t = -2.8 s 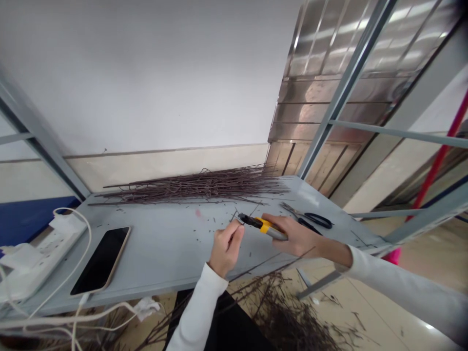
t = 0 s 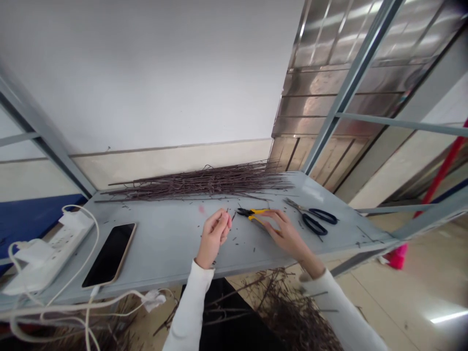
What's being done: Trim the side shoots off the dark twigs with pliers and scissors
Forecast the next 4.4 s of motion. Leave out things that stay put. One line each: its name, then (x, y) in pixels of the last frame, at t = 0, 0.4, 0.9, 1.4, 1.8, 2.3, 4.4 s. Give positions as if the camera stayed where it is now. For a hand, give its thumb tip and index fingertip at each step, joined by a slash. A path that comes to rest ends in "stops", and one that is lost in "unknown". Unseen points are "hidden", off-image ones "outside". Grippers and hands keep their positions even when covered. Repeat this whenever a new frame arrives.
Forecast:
black-handled scissors: (311, 215) (311, 215) (311, 215) (311, 215) (311, 215) (311, 215) (301, 200)
small bunch of dark twigs: (223, 224) (219, 221) (212, 237) (191, 239) (187, 245) (205, 224) (215, 222)
left hand: (228, 213)/(227, 228) (227, 210)/(229, 223) (221, 218)/(217, 199) (204, 233)/(205, 225) (200, 238)/(202, 237) (215, 229)/(213, 216) (225, 222)/(222, 221)
right hand: (266, 223)/(261, 218) (239, 319)/(236, 280) (236, 244)/(228, 252) (210, 230)/(206, 240) (201, 235)/(193, 245) (219, 206)/(208, 213) (286, 199)/(296, 196)

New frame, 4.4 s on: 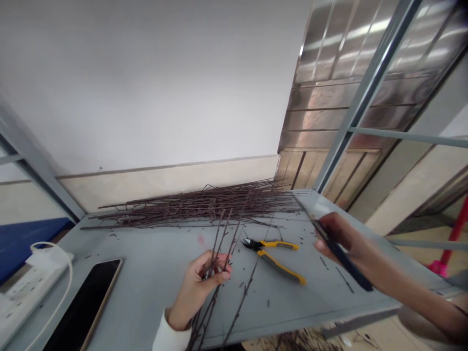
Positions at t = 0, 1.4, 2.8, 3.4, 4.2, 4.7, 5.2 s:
black-handled scissors: (329, 241) (303, 262) (329, 260) (317, 272) (305, 272) (314, 275) (321, 280)
small bunch of dark twigs: (216, 268) (216, 273) (213, 273) (210, 270) (211, 277) (211, 278) (214, 281)
left hand: (229, 271)/(225, 266) (228, 280)/(230, 273) (225, 285)/(228, 275) (222, 280)/(223, 272) (224, 285)/(228, 275) (224, 287)/(228, 283) (227, 286)/(232, 281)
right hand: (310, 241)/(321, 235) (288, 268)/(296, 267) (317, 262)/(321, 269) (308, 285)/(307, 279) (293, 283)/(296, 271) (280, 275)/(306, 265) (289, 284)/(314, 276)

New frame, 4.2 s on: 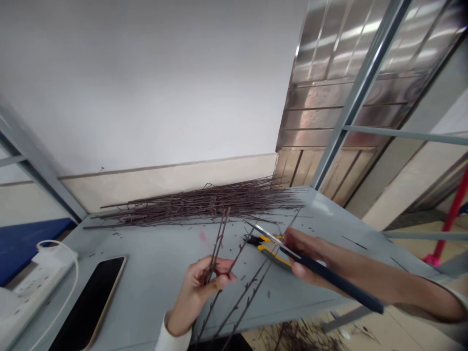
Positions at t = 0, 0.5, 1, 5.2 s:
yellow-handled cutting pliers: (268, 249) (268, 249) (268, 249) (265, 238)
black-handled scissors: (303, 260) (312, 263) (319, 268) (353, 271)
right hand: (293, 269)/(295, 259) (280, 264)/(304, 254) (289, 271)/(312, 265) (274, 251)/(270, 231)

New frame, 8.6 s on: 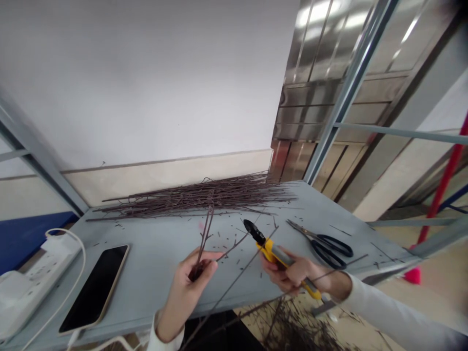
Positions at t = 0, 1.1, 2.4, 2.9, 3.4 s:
right hand: (293, 283)/(278, 267) (275, 272)/(264, 257) (275, 266)/(265, 250) (295, 293)/(276, 272) (287, 271)/(268, 257)

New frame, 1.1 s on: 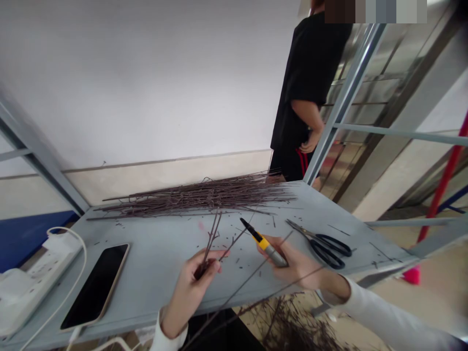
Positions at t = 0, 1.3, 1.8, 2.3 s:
yellow-handled cutting pliers: (265, 245) (266, 244) (274, 253) (272, 246)
right hand: (273, 271)/(262, 256) (274, 264)/(264, 249) (293, 291)/(275, 270) (285, 270)/(267, 255)

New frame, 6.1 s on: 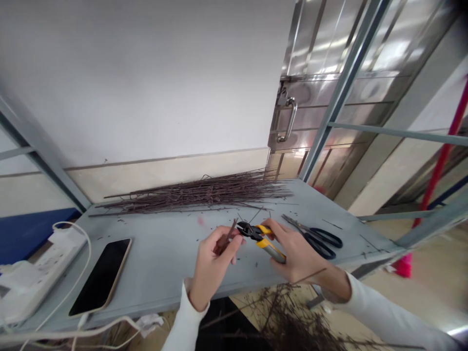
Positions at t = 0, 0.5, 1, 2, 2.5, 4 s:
yellow-handled cutting pliers: (263, 238) (263, 239) (262, 248) (259, 238) (349, 220) (258, 233)
small bunch of dark twigs: (224, 242) (224, 243) (224, 236) (227, 237) (215, 234) (211, 236)
left hand: (240, 236)/(239, 241) (238, 237)/(236, 244) (232, 232)/(236, 237) (240, 234)/(239, 245) (224, 229)/(222, 241) (222, 236)/(229, 237)
right hand: (276, 256)/(262, 234) (273, 261)/(269, 248) (269, 280)/(265, 268) (265, 254)/(262, 243) (323, 233)/(333, 223) (266, 249)/(260, 229)

